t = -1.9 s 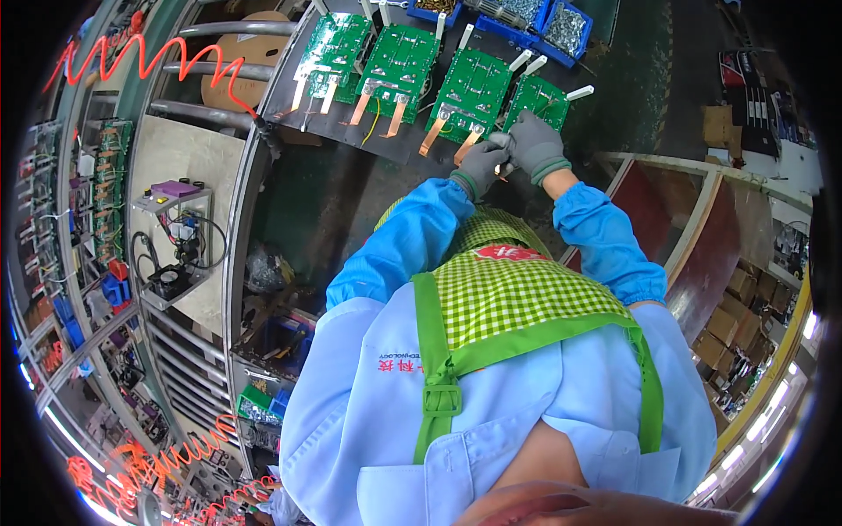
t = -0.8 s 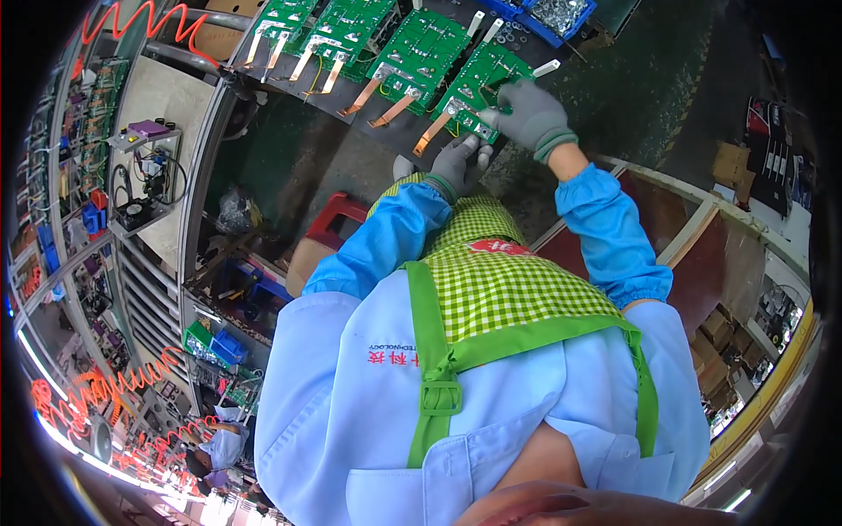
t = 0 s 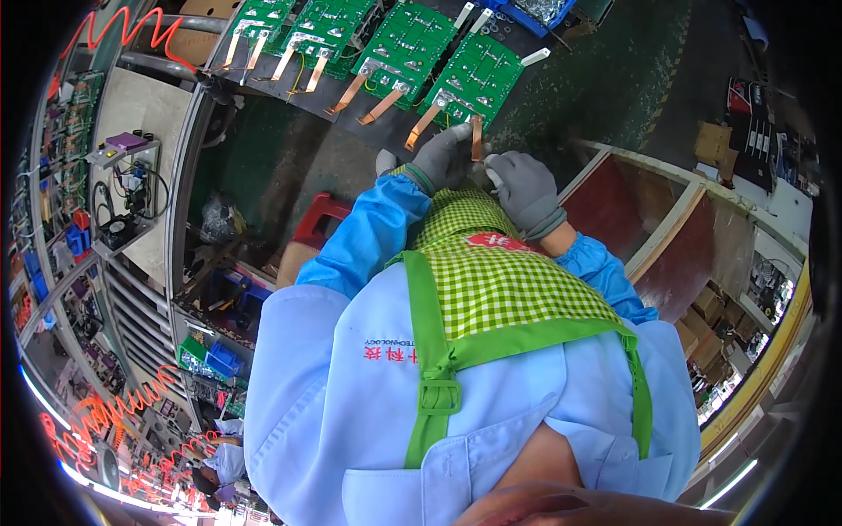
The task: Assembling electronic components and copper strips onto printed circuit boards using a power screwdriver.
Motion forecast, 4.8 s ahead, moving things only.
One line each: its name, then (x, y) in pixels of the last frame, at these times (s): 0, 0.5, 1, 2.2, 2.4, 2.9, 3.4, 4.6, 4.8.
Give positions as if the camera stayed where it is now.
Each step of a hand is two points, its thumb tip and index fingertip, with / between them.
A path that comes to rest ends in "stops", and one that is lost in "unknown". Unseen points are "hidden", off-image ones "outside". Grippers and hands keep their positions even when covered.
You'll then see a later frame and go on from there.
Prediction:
bent copper strip: (476, 138) hidden hidden hidden hidden hidden hidden (458, 152) (459, 153)
left hand: (465, 129)/(478, 132) (480, 129)/(483, 138) (479, 133)/(480, 141) (471, 144)/(472, 153) (468, 148)/(470, 156) (470, 143)/(472, 149) (474, 145)/(476, 155) (475, 137)/(477, 142) (479, 135)/(481, 140)
right hand: (498, 176)/(492, 163) (471, 170)/(474, 159) (568, 37)/(576, 29) outside outside outside outside (484, 128)/(483, 121) (484, 128)/(484, 120)

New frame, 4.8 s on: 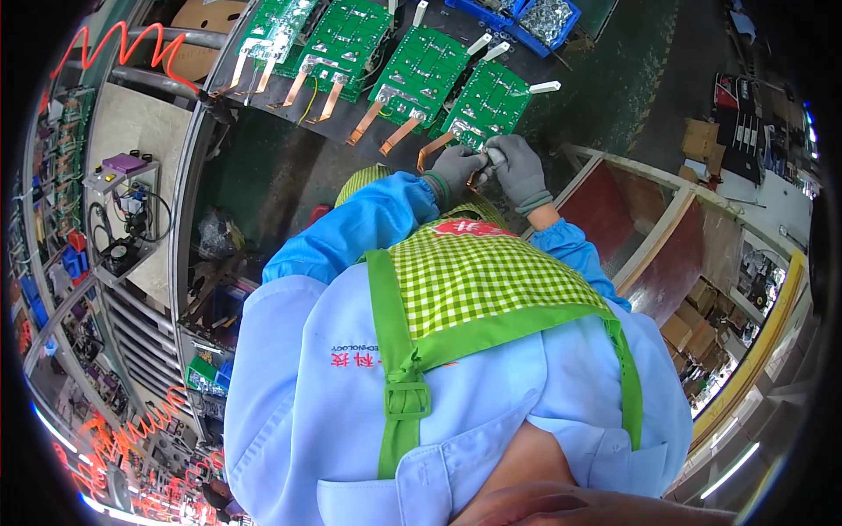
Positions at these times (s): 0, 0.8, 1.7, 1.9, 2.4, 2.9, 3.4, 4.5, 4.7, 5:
small steel combination wrench: outside outside outside outside outside hidden hidden (157, 55) (164, 71) (203, 68)
left hand: (486, 156)/(488, 161) (484, 162)/(486, 159) (483, 160)/(486, 155) (481, 162)/(485, 161) outside outside outside (175, 41)/(190, 30) (184, 53)/(199, 43) (220, 68)/(228, 60)
right hand: (493, 151)/(493, 144) (483, 149)/(496, 147) (484, 154)/(495, 147) (486, 159)/(496, 151) (545, 12)/(561, 6) outside outside outside outside unknown

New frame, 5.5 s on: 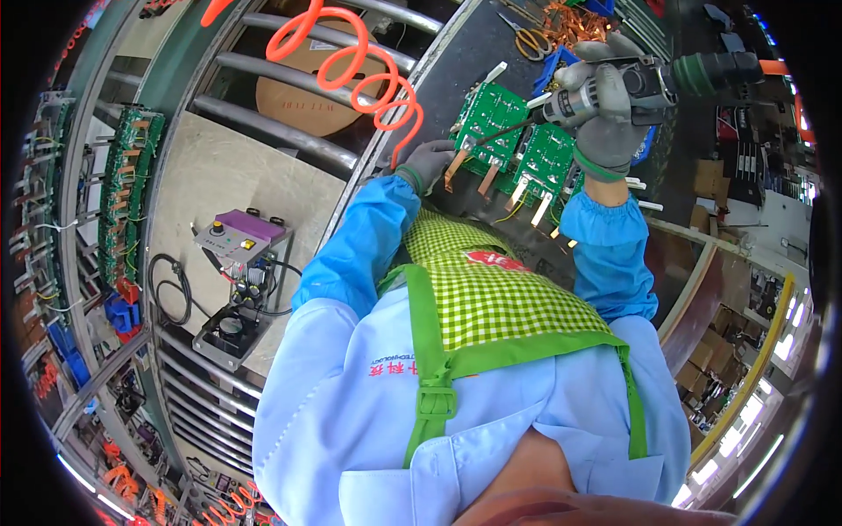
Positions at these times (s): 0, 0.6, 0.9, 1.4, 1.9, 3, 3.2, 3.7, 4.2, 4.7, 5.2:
pneumatic power screwdriver: (631, 89) (624, 99) (608, 103) (598, 108) (595, 110) (645, 140) (637, 145) (634, 135) (630, 137) (637, 143) (684, 182)
small steel combination wrench: (445, 153) (449, 182) hidden hidden hidden (473, 195) (478, 197) (476, 198) (475, 199) (481, 196) (495, 211)
left hand: (454, 154)/(459, 147) (460, 151)/(470, 154) (467, 153)/(470, 159) (469, 153)/(469, 161) (467, 151)/(469, 157) (475, 175)/(482, 171) (481, 165)/(490, 166) (483, 166)/(491, 167) (483, 168)/(489, 166) (483, 166)/(492, 165) (499, 184)/(506, 179)
right hand: (609, 74)/(612, 37) (612, 88)/(614, 44) (590, 93)/(592, 50) (568, 103)/(564, 71) (580, 110)/(572, 70) (629, 134)/(628, 95) (610, 136)/(611, 97) (608, 128)/(620, 87) (606, 129)/(606, 98) (611, 139)/(609, 105) (672, 169)/(671, 139)

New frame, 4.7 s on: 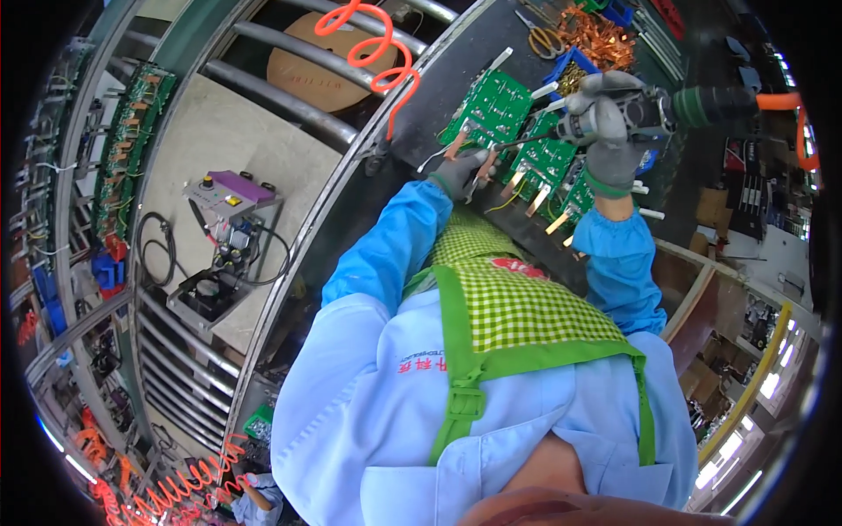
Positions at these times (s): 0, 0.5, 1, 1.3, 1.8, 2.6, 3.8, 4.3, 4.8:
pneumatic power screwdriver: (635, 114) (685, 163) (664, 168) (663, 159) (664, 154) (698, 197) (686, 194) stops
small steel combination wrench: (475, 181) (488, 200) (497, 205) (500, 206) (497, 203) (496, 217) (517, 220) stops
left hand: (480, 152)/(490, 153) (496, 173)/(503, 170) (504, 170)/(514, 178) (507, 171)/(516, 176) (504, 171)/(513, 178) (504, 196)/(508, 191) (518, 185)/(531, 188) (523, 187)/(533, 190) (525, 189)/(534, 191)
right hand: (608, 110)/(607, 78) (673, 150)/(673, 120) (644, 161)/(650, 126) (652, 159)/(652, 128) (652, 153)/(645, 118) (683, 189)/(688, 157) (670, 185)/(679, 152) (666, 189)/(674, 155) (665, 187)/(668, 163)

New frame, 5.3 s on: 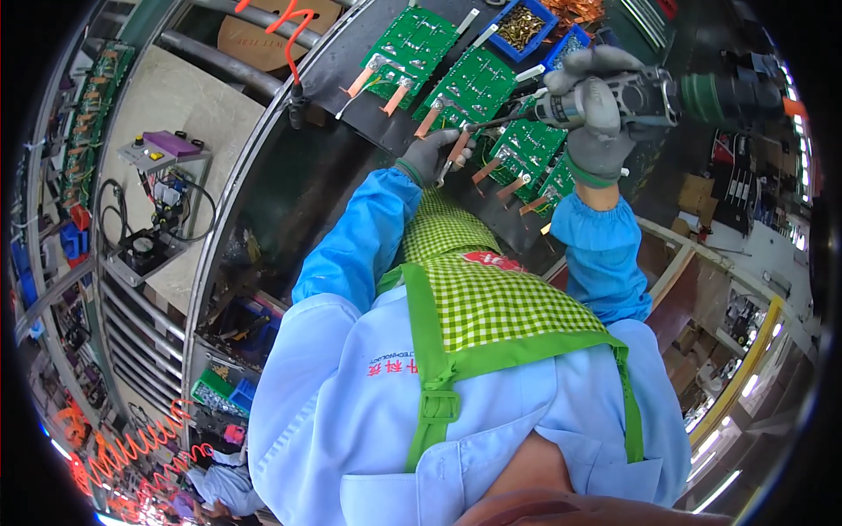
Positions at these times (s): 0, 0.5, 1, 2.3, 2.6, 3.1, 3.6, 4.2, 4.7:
pneumatic power screwdriver: (628, 100) (676, 169) (653, 178) (686, 203) (682, 220) (677, 214) (675, 207) (688, 223) (688, 238)
small steel combination wrench: (447, 166) (462, 188) (471, 189) (456, 186) (482, 205) (500, 214) (499, 213) (494, 203) (512, 221)
left hand: (453, 133)/(468, 137) (476, 157)/(484, 157) (486, 156)/(495, 164) (470, 169)/(479, 166) (498, 182)/(505, 184) (509, 180)/(519, 185) (512, 180)/(521, 187) (508, 184)/(514, 186) (524, 194)/(532, 194)
right hand: (596, 90)/(602, 52) (658, 153)/(675, 120) (628, 164)/(648, 127) (671, 194)/(680, 150) (674, 213)/(684, 171) (665, 209)/(678, 169) (662, 193)/(675, 166) (685, 212)/(695, 178) (676, 226)/(695, 203)

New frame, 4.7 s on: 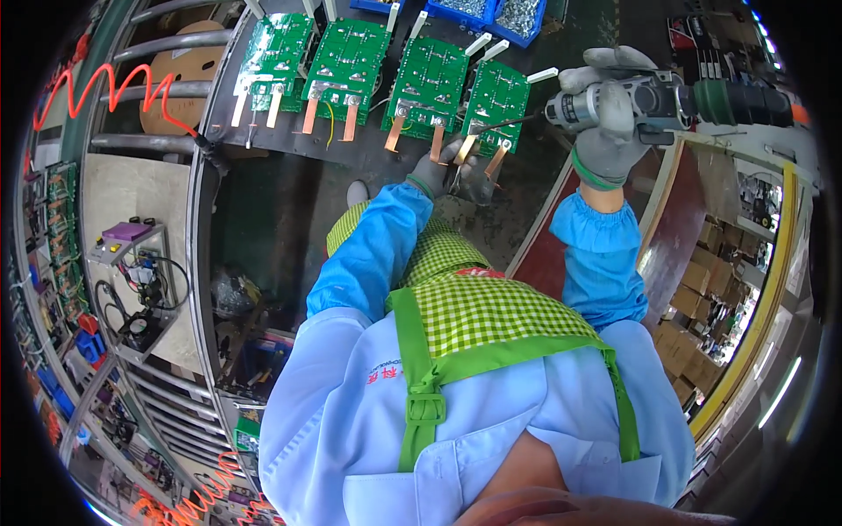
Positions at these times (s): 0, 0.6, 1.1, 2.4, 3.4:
pneumatic power screwdriver: (635, 103) (633, 96) (636, 91) (667, 136) (660, 127)
small steel combination wrench: (458, 175) (464, 176) (463, 175) (490, 183) (484, 184)
left hand: (458, 142)/(470, 139) (461, 140)/(469, 138) (459, 137)/(471, 138) (494, 150)/(503, 149) (496, 150)/(503, 150)
right hand: (610, 92)/(624, 54) (610, 90)/(610, 54) (613, 86)/(614, 49) (658, 137)/(657, 89) (637, 121)/(647, 91)

